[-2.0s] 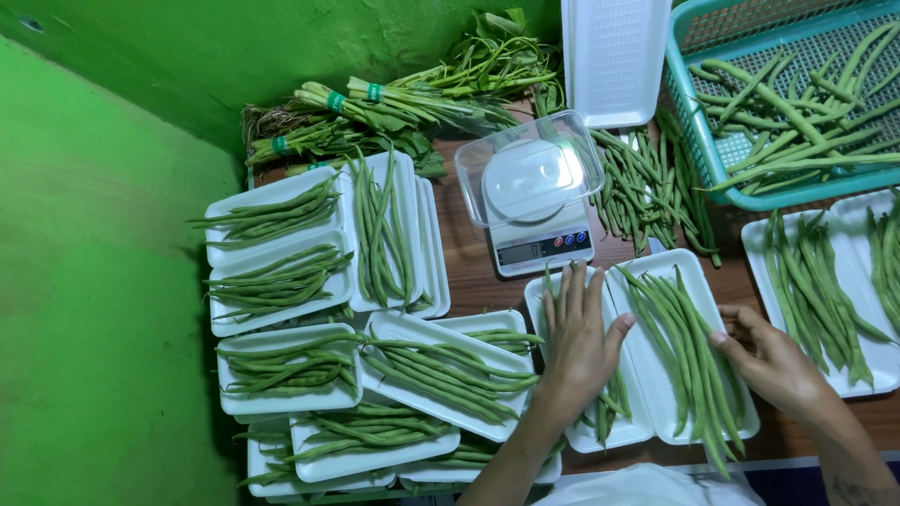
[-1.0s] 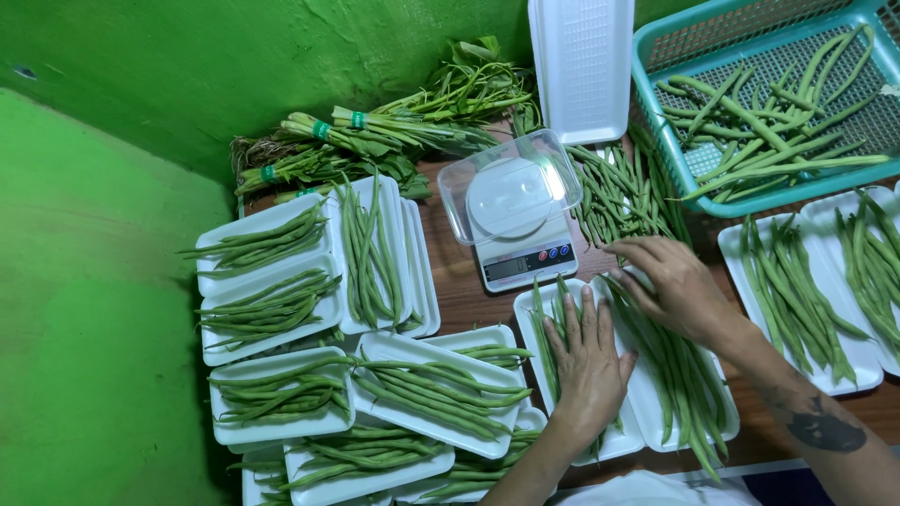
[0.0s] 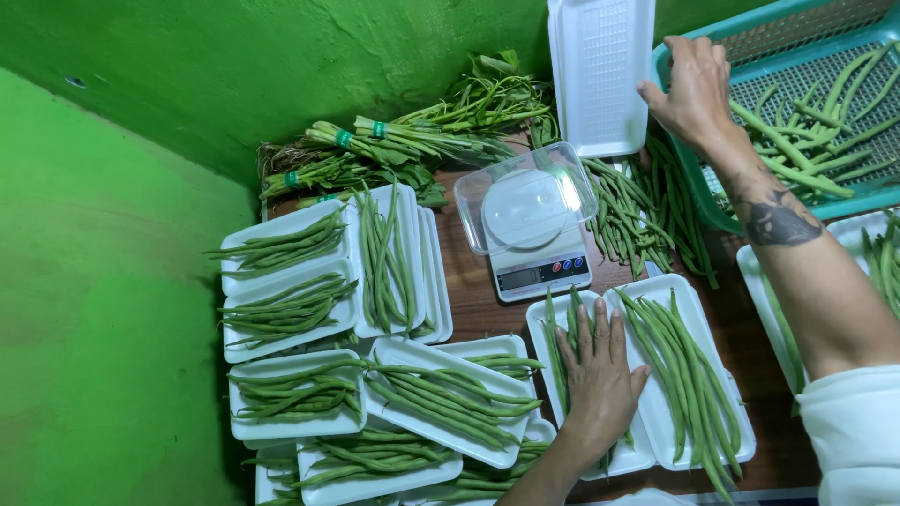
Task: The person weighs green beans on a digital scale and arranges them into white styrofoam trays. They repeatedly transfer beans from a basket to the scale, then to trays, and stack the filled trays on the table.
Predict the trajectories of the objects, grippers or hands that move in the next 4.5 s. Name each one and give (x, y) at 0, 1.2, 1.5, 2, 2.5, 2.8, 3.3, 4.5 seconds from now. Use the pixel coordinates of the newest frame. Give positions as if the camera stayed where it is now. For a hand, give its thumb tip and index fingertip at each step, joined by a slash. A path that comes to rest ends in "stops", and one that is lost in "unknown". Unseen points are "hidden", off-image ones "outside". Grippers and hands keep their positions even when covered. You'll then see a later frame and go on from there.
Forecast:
right hand: (642, 85)/(666, 44) (738, 204)/(743, 105) (758, 161)/(760, 123) (749, 132)/(759, 85) (744, 117)/(750, 94) (821, 113)/(894, 99) (769, 144)/(788, 136) (829, 68)/(849, 59)

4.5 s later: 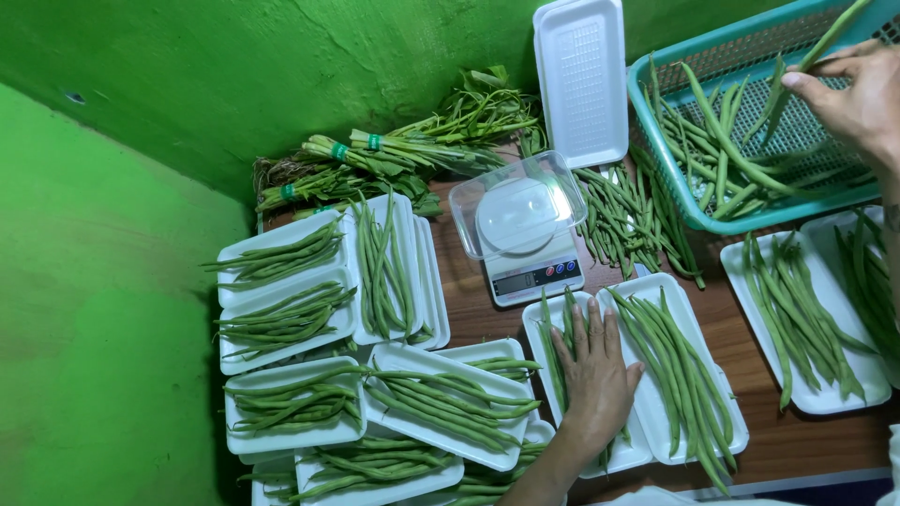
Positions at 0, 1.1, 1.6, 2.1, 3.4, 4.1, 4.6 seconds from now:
long green bean: (816, 53) (548, 254) (643, 203) (538, 186) (525, 214) stops
slender green bean: hidden hidden hidden hidden hidden (648, 149) (582, 229)
left hand: (644, 362)/(611, 307) (543, 212)/(565, 197) (595, 254)/(611, 280) (482, 207)/(487, 205) (472, 237)/(442, 204) (576, 229)/(583, 210) (547, 245)/(543, 236)
right hand: (780, 78)/(797, 69) (608, 256)/(597, 240) (692, 132)/(692, 138) (604, 189)/(593, 165) (660, 135)/(657, 95) (651, 156)/(654, 145) (635, 238)/(627, 221)

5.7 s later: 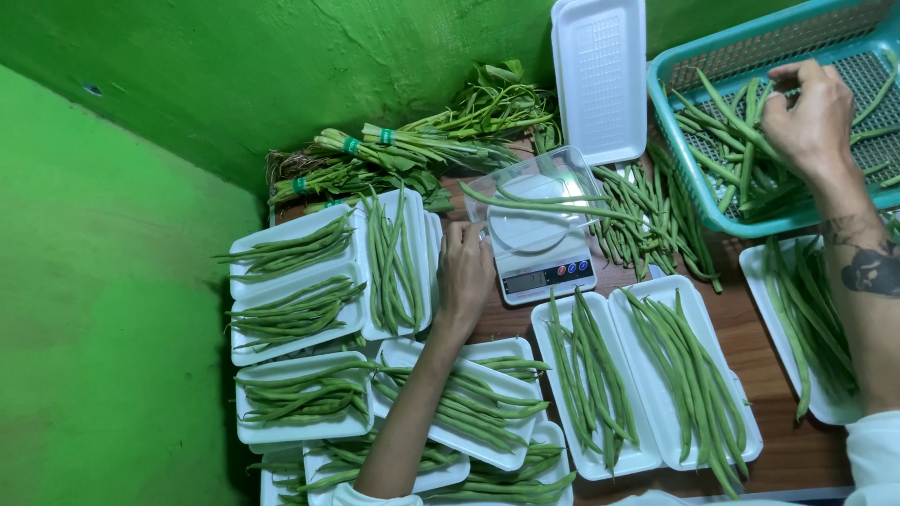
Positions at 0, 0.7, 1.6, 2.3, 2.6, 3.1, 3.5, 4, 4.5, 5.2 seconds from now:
short green bean: hidden (755, 100) (613, 205) (632, 226) (626, 226) (575, 258) (547, 217) (524, 232) stops
long curved green bean: (748, 132) (748, 132) (748, 132) (748, 132) (748, 132) (748, 132) (748, 132) (758, 135) (791, 128) (598, 270)
left hand: (485, 239)/(486, 225) (494, 243)/(497, 229) (578, 244)/(592, 244) (596, 264)/(596, 252) (596, 274)/(596, 265) (556, 260)/(560, 263) (477, 252)/(474, 234) (474, 254)/(474, 229) (481, 240)/(479, 225) (581, 192)/(587, 172)
right hand: (772, 100)/(763, 83) (747, 91)/(749, 76) (639, 175)/(638, 170) (600, 264)/(596, 242) (615, 241)/(616, 241) (611, 259)/(592, 235) (583, 207)/(580, 183) (724, 136)/(734, 110) (843, 35)/(820, 36) (595, 238)/(581, 227)

